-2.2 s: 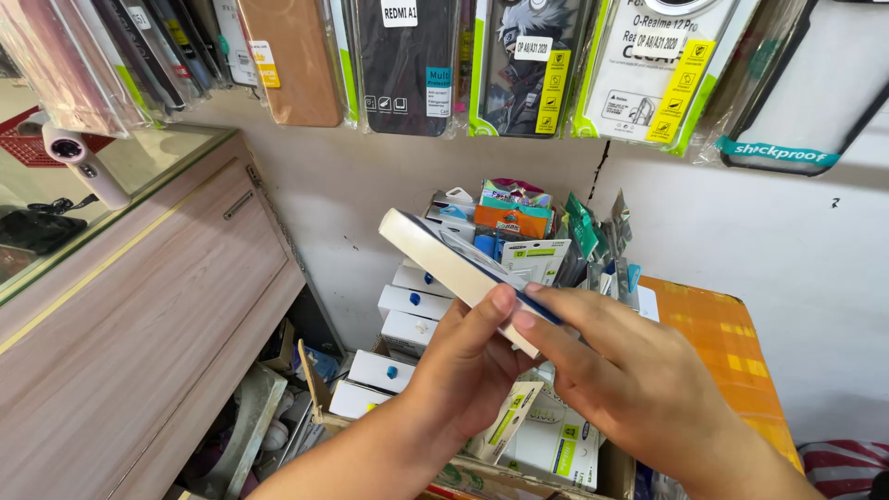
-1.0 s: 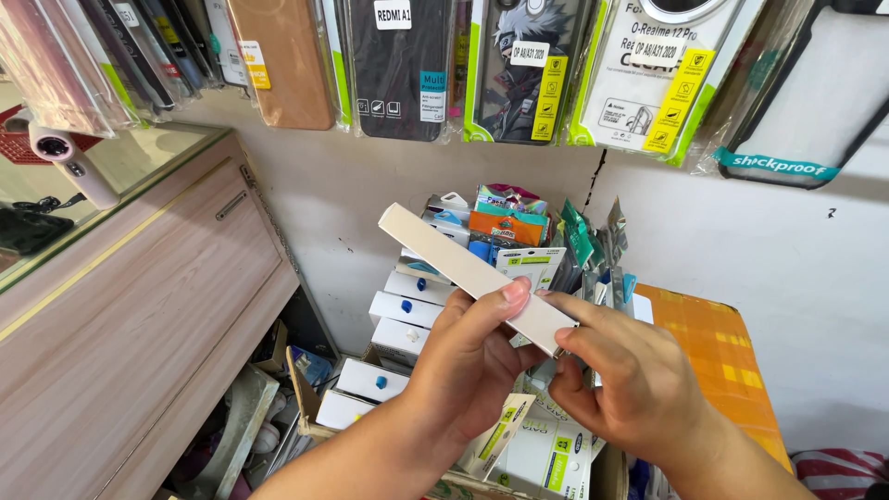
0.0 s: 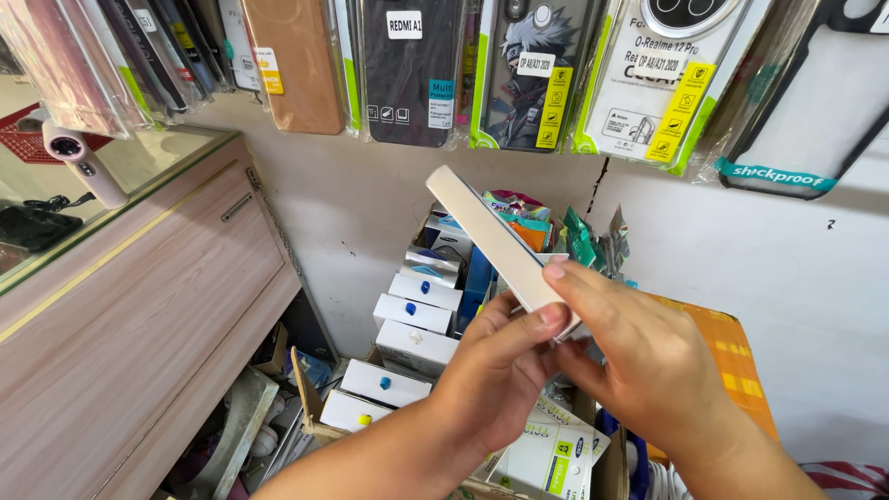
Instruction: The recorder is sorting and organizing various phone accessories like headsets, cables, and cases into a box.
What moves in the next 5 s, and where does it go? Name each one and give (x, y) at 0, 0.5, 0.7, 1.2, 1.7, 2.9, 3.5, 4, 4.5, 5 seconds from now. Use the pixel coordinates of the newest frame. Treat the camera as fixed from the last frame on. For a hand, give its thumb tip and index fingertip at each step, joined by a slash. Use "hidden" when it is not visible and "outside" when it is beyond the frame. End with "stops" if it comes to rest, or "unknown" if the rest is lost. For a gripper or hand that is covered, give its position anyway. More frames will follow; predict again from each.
white and light-blue headset box: (503, 251) (477, 268) (477, 268) (481, 275) (478, 278) (420, 258) (358, 267) (403, 328) (394, 326) (485, 345)
white tray with black earphones: hidden hidden hidden hidden hidden (605, 338) (646, 405) (739, 356) (683, 365) (675, 365)
left hand: (548, 308)/(559, 280) (501, 258)/(527, 263) (507, 263)/(532, 264) (505, 269)/(531, 284) (498, 263)/(517, 276) (423, 259)/(472, 228) (416, 337)/(421, 231) (393, 340)/(449, 286) (442, 309)/(480, 344) unknown
right hand: (554, 345)/(557, 273) (556, 355)/(524, 299) (560, 369)/(530, 309) (566, 375)/(529, 346) (556, 400)/(571, 366) (642, 424)/(665, 281) outside/(718, 386) (723, 402)/(801, 390) (686, 408)/(718, 394) (688, 426)/(737, 306)

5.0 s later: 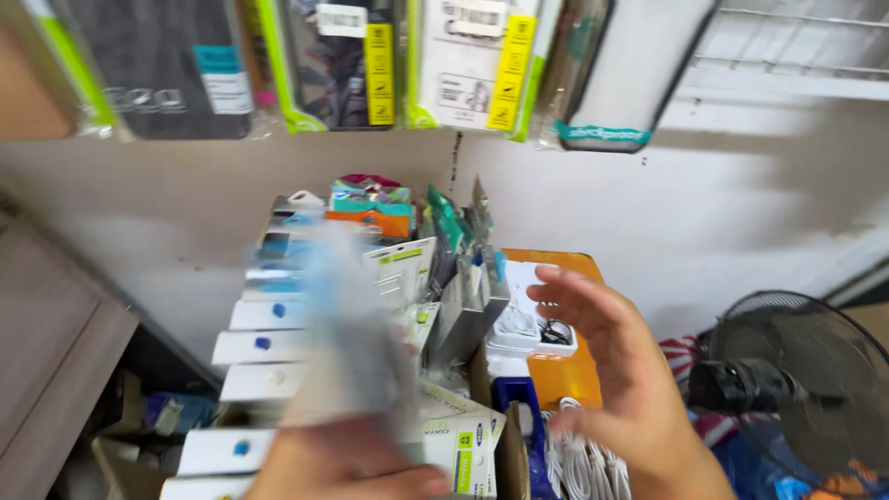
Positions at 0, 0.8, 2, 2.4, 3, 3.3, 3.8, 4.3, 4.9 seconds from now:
white and light-blue headset box: (351, 366) (497, 352) hidden hidden (487, 350) stops
white and dark-blue headset box: (282, 288) (282, 288) (268, 270) (244, 251) (353, 328) (306, 326) (294, 326) (302, 335) (328, 339)
right hand: (551, 407)/(575, 275) (495, 392)/(527, 301) (256, 282)/(250, 259) (252, 239)/(232, 227) (418, 293)/(418, 220) (384, 457)/(389, 392) (391, 429)/(334, 390) (415, 393)/(375, 363) (419, 411)/(448, 389)

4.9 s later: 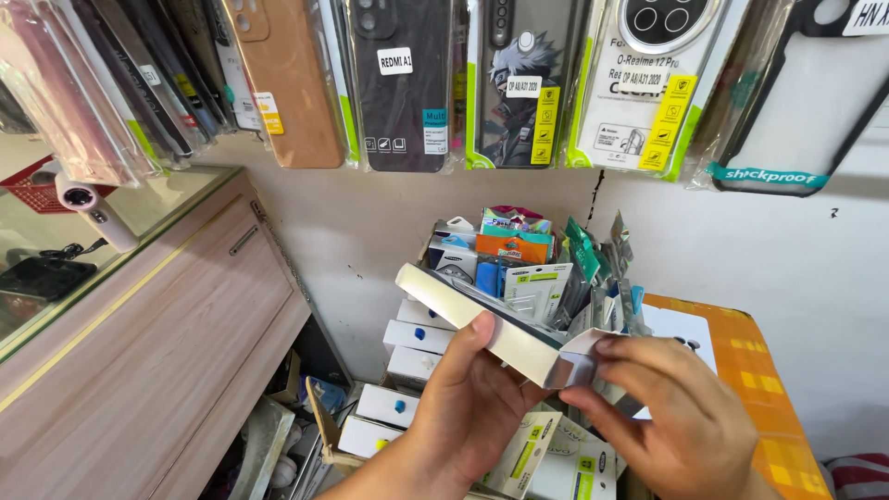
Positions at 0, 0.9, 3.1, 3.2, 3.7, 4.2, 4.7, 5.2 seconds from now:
white and dark-blue headset box: (489, 325) (517, 320) (376, 322) (374, 312) (605, 307) (626, 353) (603, 358) (603, 358)
white tray with white earphones: hidden hidden (674, 346) (679, 345) (694, 339) stops
left hand: (478, 318)/(523, 312) (524, 319)/(546, 294) (418, 426)/(395, 359) (412, 360)/(390, 311) (609, 390)/(590, 293) (597, 412)/(600, 322) (493, 278)/(499, 246) (439, 270)/(461, 232)
right hand: (568, 393)/(601, 374) (619, 368)/(633, 345) (663, 331)/(707, 339) (672, 333)/(724, 331) (745, 341)/(772, 307) (731, 377)/(762, 306) (613, 412)/(594, 357) (583, 441)/(590, 372)

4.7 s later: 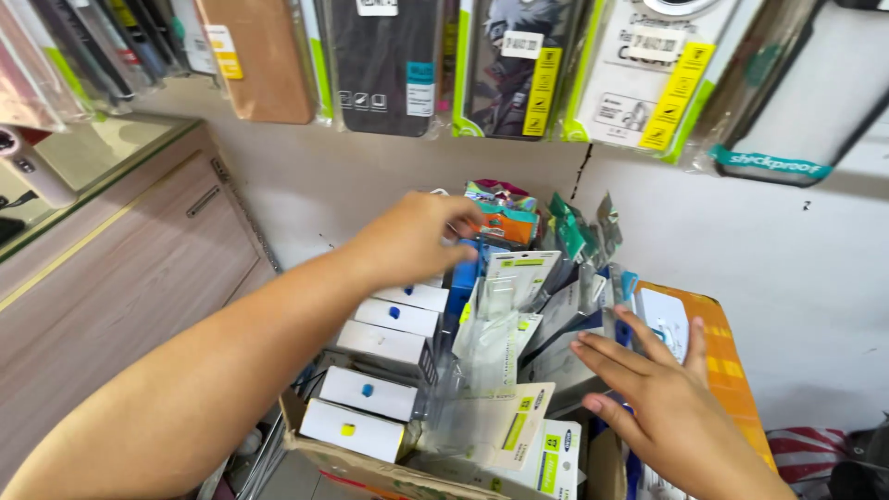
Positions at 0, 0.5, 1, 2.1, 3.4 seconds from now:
white and blue Samsung headset box: (436, 228) (431, 221) (381, 208) (392, 322) (435, 333)
left hand: (472, 258)/(480, 223) (414, 244)/(440, 205) (356, 228)/(370, 182) (383, 365)/(420, 310) (411, 337)/(446, 297)
right hand: (588, 405)/(573, 346) (557, 438)/(571, 366) (502, 414)/(545, 340) (477, 408)/(504, 392) (523, 452)/(544, 434)

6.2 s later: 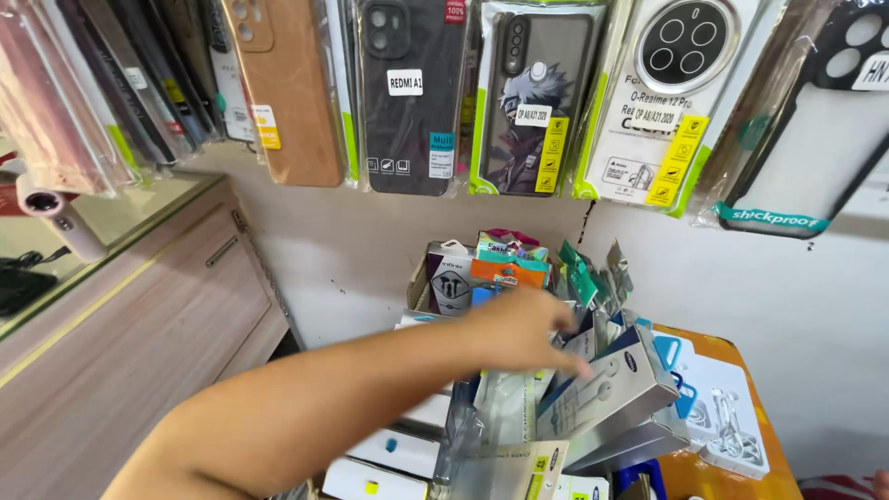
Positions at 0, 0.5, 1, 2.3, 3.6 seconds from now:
white and purple Infinix headset box: (450, 281) (465, 290) (427, 272) (431, 380) (408, 321)
left hand: (580, 383)/(564, 330) (455, 276)/(464, 257) (364, 265)/(377, 230) (377, 357)/(396, 283) (344, 284)/(330, 222)

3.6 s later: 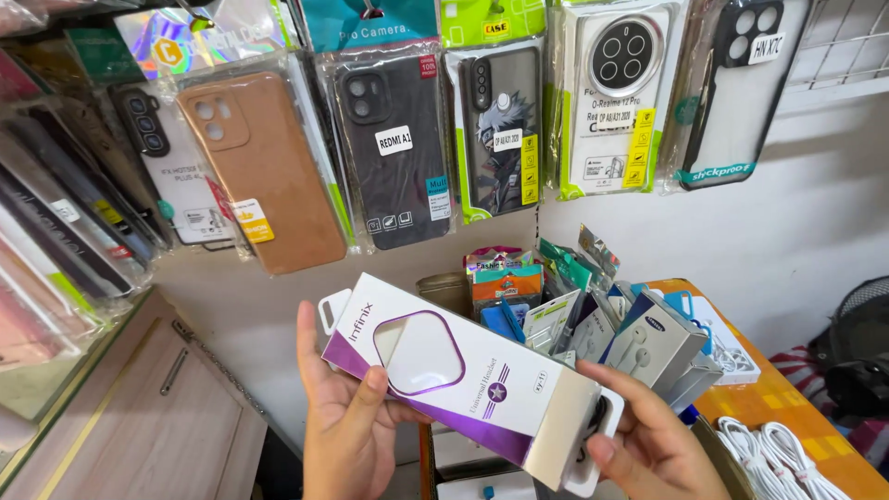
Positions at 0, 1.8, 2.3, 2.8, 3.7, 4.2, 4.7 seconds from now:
white and purple Infinix headset box: (458, 375) hidden (577, 316) (644, 342) (599, 378) stops
white tray with black earphones: (594, 437) (711, 324) (719, 332) stops
white and green data cable card: (603, 462) (603, 462) (603, 462) (603, 462) (603, 462) (692, 440) (716, 393)
right hand: (597, 442)/(590, 372) (735, 346)/(749, 335) (776, 333)/(786, 310) (764, 360)/(765, 340) (745, 441)/(742, 425) (793, 492)/(735, 440) (788, 402)/(787, 322)

